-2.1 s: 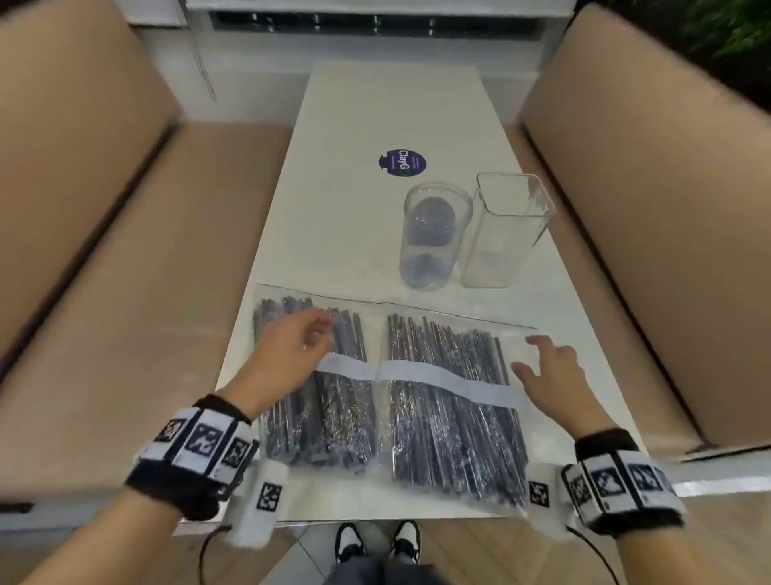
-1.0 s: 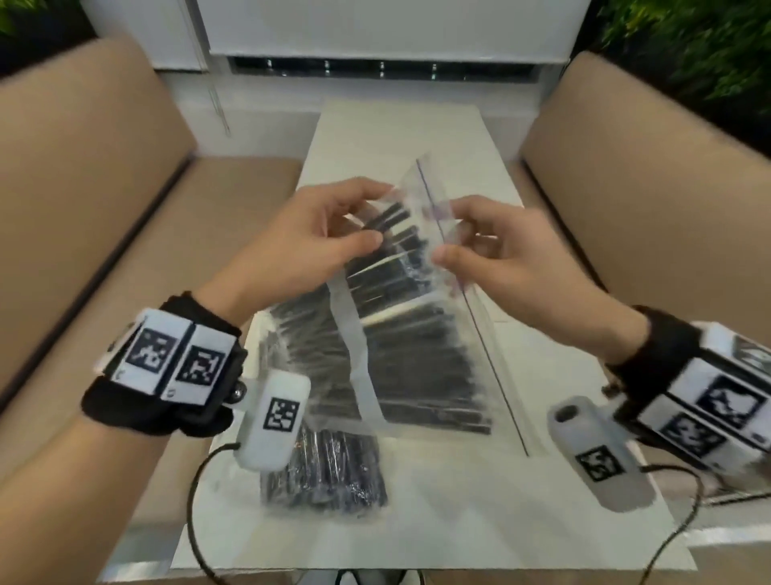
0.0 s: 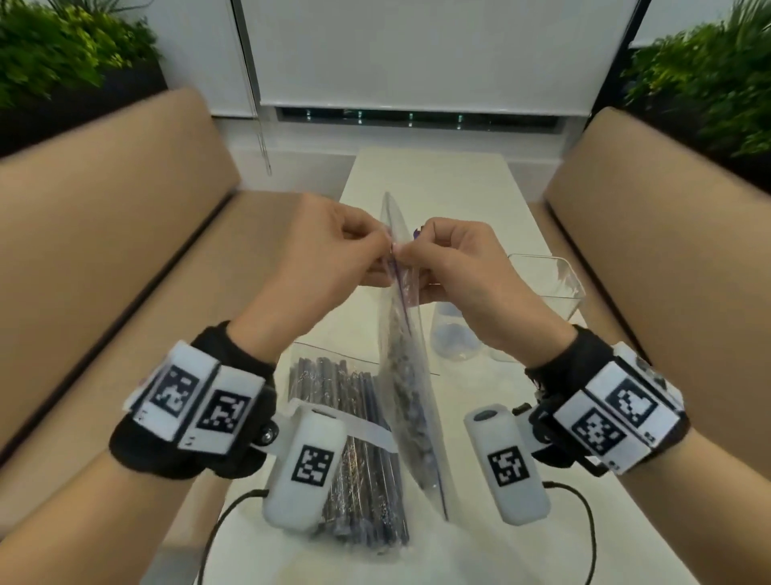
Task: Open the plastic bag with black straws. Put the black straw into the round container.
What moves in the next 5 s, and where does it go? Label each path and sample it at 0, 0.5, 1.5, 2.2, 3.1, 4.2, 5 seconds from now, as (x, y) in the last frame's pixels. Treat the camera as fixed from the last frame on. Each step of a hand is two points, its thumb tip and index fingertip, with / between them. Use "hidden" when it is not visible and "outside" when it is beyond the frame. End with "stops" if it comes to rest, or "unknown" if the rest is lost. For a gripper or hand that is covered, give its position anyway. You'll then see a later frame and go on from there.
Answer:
clear zip bag for black straws: (410, 374) (419, 384) (484, 402) (481, 402) (450, 405) (433, 352) (437, 346)
bunch of black straws: hidden hidden hidden hidden hidden (575, 196) (478, 291)
left hand: (382, 239)/(398, 248) (380, 286)/(405, 244) (441, 417)/(457, 308) (479, 428)/(465, 370) (455, 393)/(435, 349) (438, 346)/(413, 303) (441, 329)/(418, 297)
right hand: (398, 252)/(415, 266) (407, 278)/(412, 254) (551, 365)/(525, 387) (509, 347)/(495, 358) (490, 386)/(483, 328) (587, 147)/(586, 152) (462, 276)/(455, 265)

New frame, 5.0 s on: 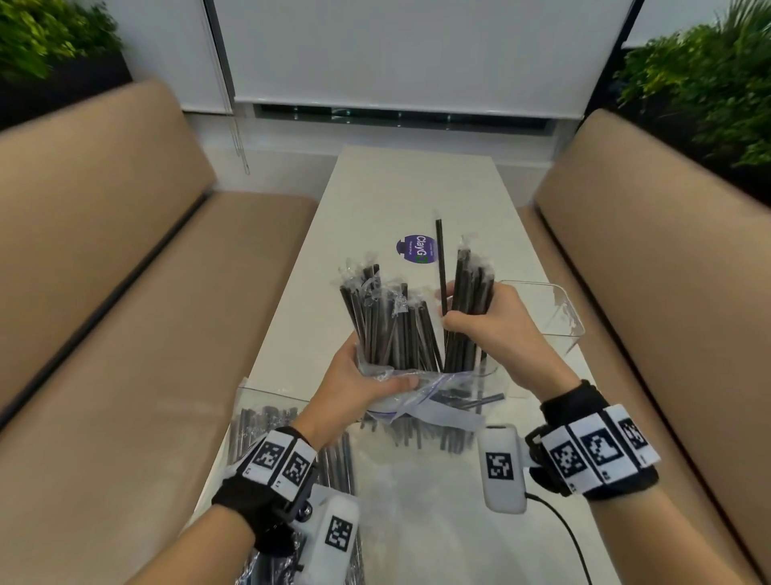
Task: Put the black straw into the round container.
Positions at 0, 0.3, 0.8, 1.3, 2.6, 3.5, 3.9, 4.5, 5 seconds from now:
clear zip bag for black straws: (416, 396) (415, 393) (396, 381) (370, 391) (407, 396) (413, 391) (414, 398) (374, 385) (369, 383)
bunch of black straws: (464, 332) (460, 334) (594, 148) (462, 287) (460, 304) (460, 304) (460, 304) (460, 304) hidden
bunch of black straws: hidden hidden hidden hidden (424, 344) (473, 305) (446, 343) (582, 171) (476, 265)
bunch of black straws: hidden hidden hidden hidden hidden (367, 343) (379, 344) (323, 356) (313, 356)
left hand: (420, 379)/(394, 338) (417, 378)/(391, 345) (391, 377)/(366, 339) (376, 382)/(339, 346) (411, 387)/(391, 335) (409, 379)/(382, 343) (413, 382)/(395, 344) (368, 385)/(342, 352) (356, 390)/(329, 351)
right hand: (445, 317)/(437, 303) (438, 318)/(439, 322) (589, 100)/(595, 96) (452, 270)/(448, 272) (394, 327)/(410, 313) (444, 305)/(433, 285) (417, 339)/(432, 346) (577, 134)/(577, 145) (466, 240)/(486, 231)

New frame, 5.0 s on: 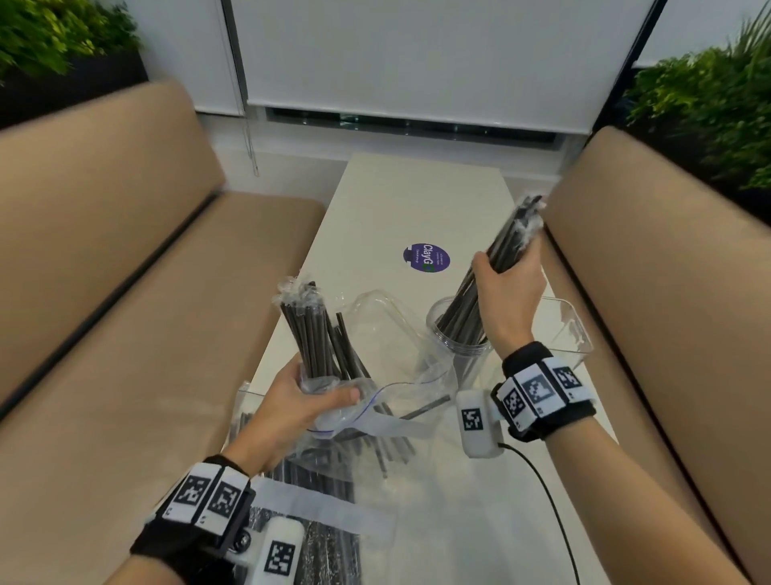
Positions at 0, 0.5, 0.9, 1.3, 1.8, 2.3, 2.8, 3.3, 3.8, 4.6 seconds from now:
clear zip bag for black straws: (376, 392) (387, 391) (388, 389) (406, 409) (403, 412) (422, 403) (430, 402) (428, 416) (412, 420) (391, 340)
bunch of black straws: (488, 277) (463, 315) (474, 317) (474, 317) hidden hidden hidden hidden hidden hidden
bunch of black straws: (320, 362) (331, 359) (337, 358) (379, 355) (424, 329) (416, 351) (499, 310) (564, 222) (511, 267) (493, 291)
single black straw: hidden hidden hidden hidden hidden hidden (380, 458) (395, 467) (387, 465) hidden
left hand: (363, 399)/(336, 357) (366, 393)/(346, 362) (380, 391)/(352, 359) (392, 407)/(389, 351) (407, 407)/(394, 345) (419, 399)/(409, 345) (410, 416)/(397, 354) (404, 425)/(397, 381) (393, 428)/(390, 379) (362, 371)/(343, 299)
right hand: (478, 252)/(498, 245) (435, 275)/(442, 253) (488, 230)/(498, 213) (348, 373)/(365, 340) (410, 321)/(410, 314) (400, 355)/(396, 324) (479, 288)/(479, 295) (554, 173)/(581, 173) (510, 227)/(522, 226) (437, 326)/(463, 319)

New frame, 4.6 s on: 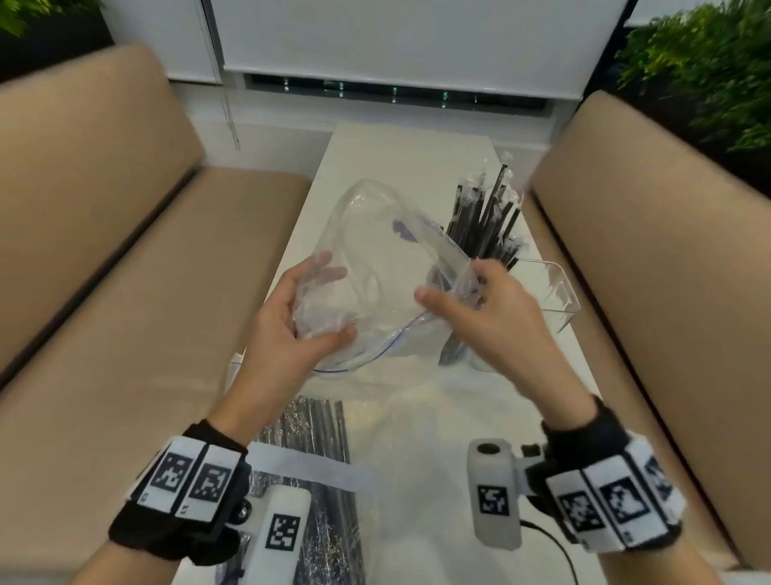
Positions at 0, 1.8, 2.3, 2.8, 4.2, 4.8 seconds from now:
clear zip bag for black straws: (379, 296) (445, 357) (499, 455) stops
round clear container: (464, 314) (464, 314) (464, 314) hidden hidden (415, 318)
left hand: (353, 333)/(331, 262) (426, 372)/(425, 342) (398, 373)/(393, 346) unknown
right hand: (426, 285)/(453, 279) (490, 231)/(488, 218) (479, 242)/(484, 243) unknown

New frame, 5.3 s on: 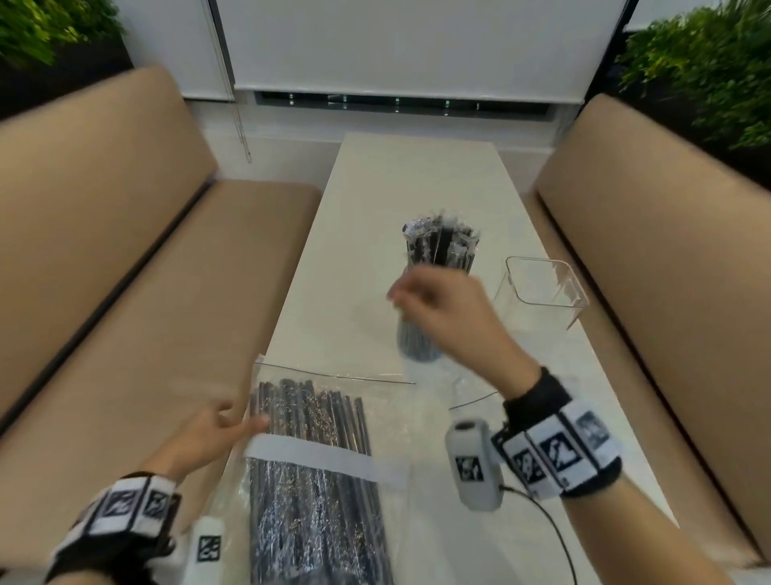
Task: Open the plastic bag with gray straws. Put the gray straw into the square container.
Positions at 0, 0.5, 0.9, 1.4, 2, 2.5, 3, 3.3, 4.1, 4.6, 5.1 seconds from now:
clear zip bag for gray straws: (319, 470) (300, 425) (328, 379) (321, 360) (334, 356) (343, 342) (364, 329) (364, 356) (350, 372) (349, 334) (359, 359)
left hand: (269, 412)/(247, 403) (261, 348)/(267, 344) (348, 284)/(324, 279) (326, 285)/(332, 280) (310, 290)/(312, 293) (311, 312)/(339, 281) (305, 391)/(321, 278) (318, 401)/(327, 304) (332, 422)/(335, 293) (319, 354)/(283, 273) (343, 403)/(299, 295)
right hand: (399, 291)/(390, 296) (337, 333)/(349, 278) (336, 306)/(319, 295) (349, 310)/(314, 286) (371, 294)/(382, 306) (409, 300)/(408, 285) (453, 293)/(441, 328) (445, 324)/(430, 349) (388, 336)/(365, 339) (397, 280)/(377, 271) (415, 303)/(389, 302)

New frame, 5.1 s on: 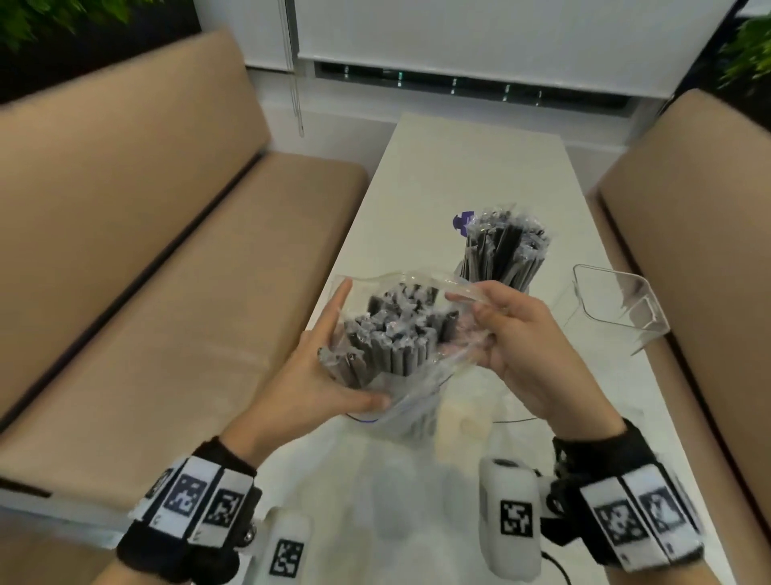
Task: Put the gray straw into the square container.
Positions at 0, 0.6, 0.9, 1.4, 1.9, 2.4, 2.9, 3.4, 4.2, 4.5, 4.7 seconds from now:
clear zip bag for gray straws: (404, 356) (415, 362) (411, 374) (430, 371) (452, 368) (452, 373) (449, 364) (443, 365) stops
bunch of gray straws: hidden hidden hidden (485, 323) (619, 272) outside (622, 306) (647, 309) stops
bunch of gray straws: hidden hidden hidden hidden hidden hidden hidden hidden (504, 314) (562, 280) (675, 210)
left hand: (385, 401)/(351, 281) (404, 406)/(385, 287) (403, 392)/(355, 386) (427, 377)/(412, 325) (451, 379)/(451, 342) (444, 377)/(439, 331) (441, 381)/(439, 343) stops
right hand: (474, 305)/(447, 301) (427, 287)/(433, 318) (449, 332)/(441, 310) (459, 312)/(464, 295) (601, 215)/(604, 219) outside (628, 273)/(635, 272) (491, 311)/(506, 277) (481, 296)/(487, 302) (559, 238)/(554, 244) (702, 142)/(717, 139)

